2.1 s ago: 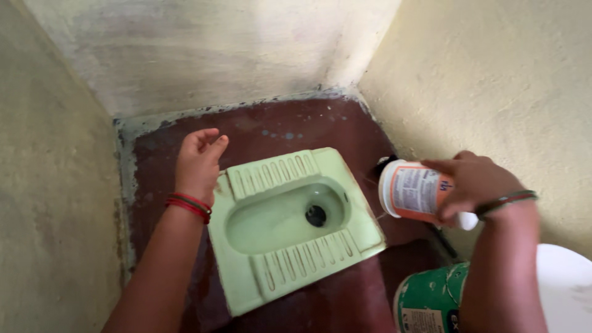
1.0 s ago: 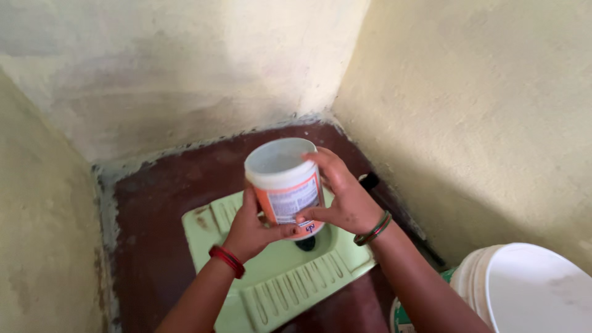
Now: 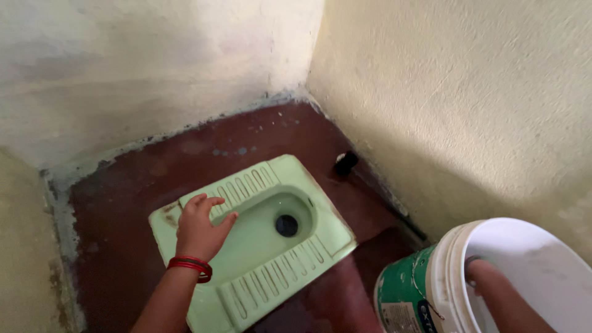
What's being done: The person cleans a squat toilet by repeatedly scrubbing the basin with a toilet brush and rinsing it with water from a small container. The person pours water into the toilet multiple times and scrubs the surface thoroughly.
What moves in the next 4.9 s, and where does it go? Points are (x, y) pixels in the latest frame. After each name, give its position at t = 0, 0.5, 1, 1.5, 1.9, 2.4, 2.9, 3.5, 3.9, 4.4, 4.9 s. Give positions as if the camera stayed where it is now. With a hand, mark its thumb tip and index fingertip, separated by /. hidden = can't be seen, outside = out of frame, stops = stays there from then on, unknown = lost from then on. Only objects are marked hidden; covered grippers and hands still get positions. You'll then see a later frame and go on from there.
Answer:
left hand: (235, 215)/(221, 202) (286, 211)/(277, 197) (283, 206)/(273, 189) (355, 183)/(314, 163) outside unknown
right hand: (441, 290)/(441, 273) (429, 308)/(430, 296) (470, 316)/(468, 306) outside unknown

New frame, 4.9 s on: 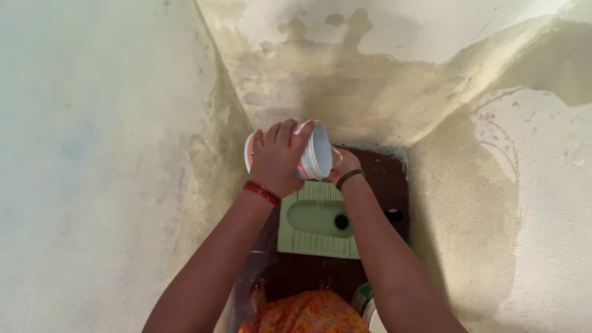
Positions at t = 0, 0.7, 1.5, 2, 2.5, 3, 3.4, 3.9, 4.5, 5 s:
small white and orange plastic container: (290, 152) (281, 161) (364, 156) (397, 131) (391, 115) (409, 153) (421, 246) outside (384, 332) outside
left hand: (299, 174)/(312, 120) (291, 184)/(309, 130) (374, 180)/(406, 134) (408, 143)/(442, 121) (391, 134)/(437, 102) (408, 184)/(401, 125) (377, 224)/(374, 187) (395, 294)/(391, 267) (399, 299)/(397, 283) (392, 296)/(391, 282)
right hand: (327, 145)/(319, 143) (316, 151)/(307, 153) (386, 156)/(372, 149) (408, 150)/(399, 139) (406, 138)/(403, 134) (405, 174)/(402, 167) (420, 246)/(422, 239) outside (377, 327)/(380, 324) (367, 314)/(373, 308)

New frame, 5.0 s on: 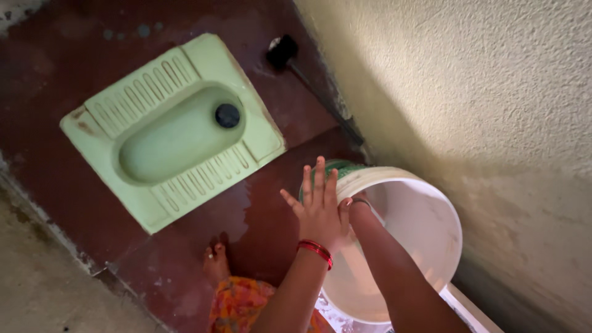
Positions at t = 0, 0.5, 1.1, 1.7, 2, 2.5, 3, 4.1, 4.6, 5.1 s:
small white and orange plastic container: (366, 212) (371, 207) (418, 229) (414, 209) (408, 150) (437, 222) (442, 243) (363, 222) (374, 235) (392, 257)
left hand: (347, 196)/(331, 169) (352, 197)/(335, 169) (354, 206)/(338, 179) (355, 207)/(338, 179) (354, 206)/(336, 179) (354, 206)/(337, 179) (352, 208)/(334, 182) (351, 210)/(333, 183) (337, 205)/(318, 178) (335, 230)/(312, 201)
right hand: (326, 194)/(330, 177) (361, 216)/(359, 206) (418, 229)/(415, 213) (414, 200)/(409, 175) (408, 148)/(416, 130) (447, 215)/(449, 198) (478, 215)/(471, 218) (356, 219)/(355, 204) (314, 195)/(315, 190) (401, 283)/(404, 274)

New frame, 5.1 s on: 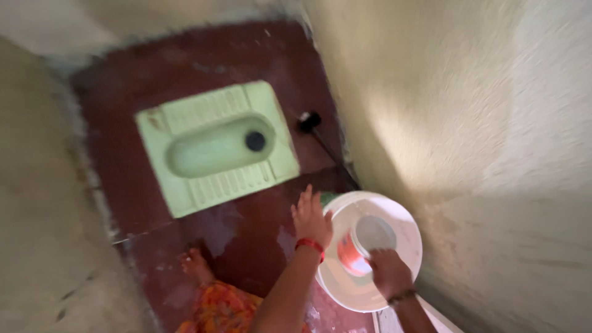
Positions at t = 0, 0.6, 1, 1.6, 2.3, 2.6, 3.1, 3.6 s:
small white and orange plastic container: (365, 245) outside outside hidden hidden hidden hidden hidden
left hand: (330, 215)/(318, 195) (304, 226)/(299, 233) (183, 208)/(218, 180) unknown
right hand: (370, 263)/(373, 259) outside unknown

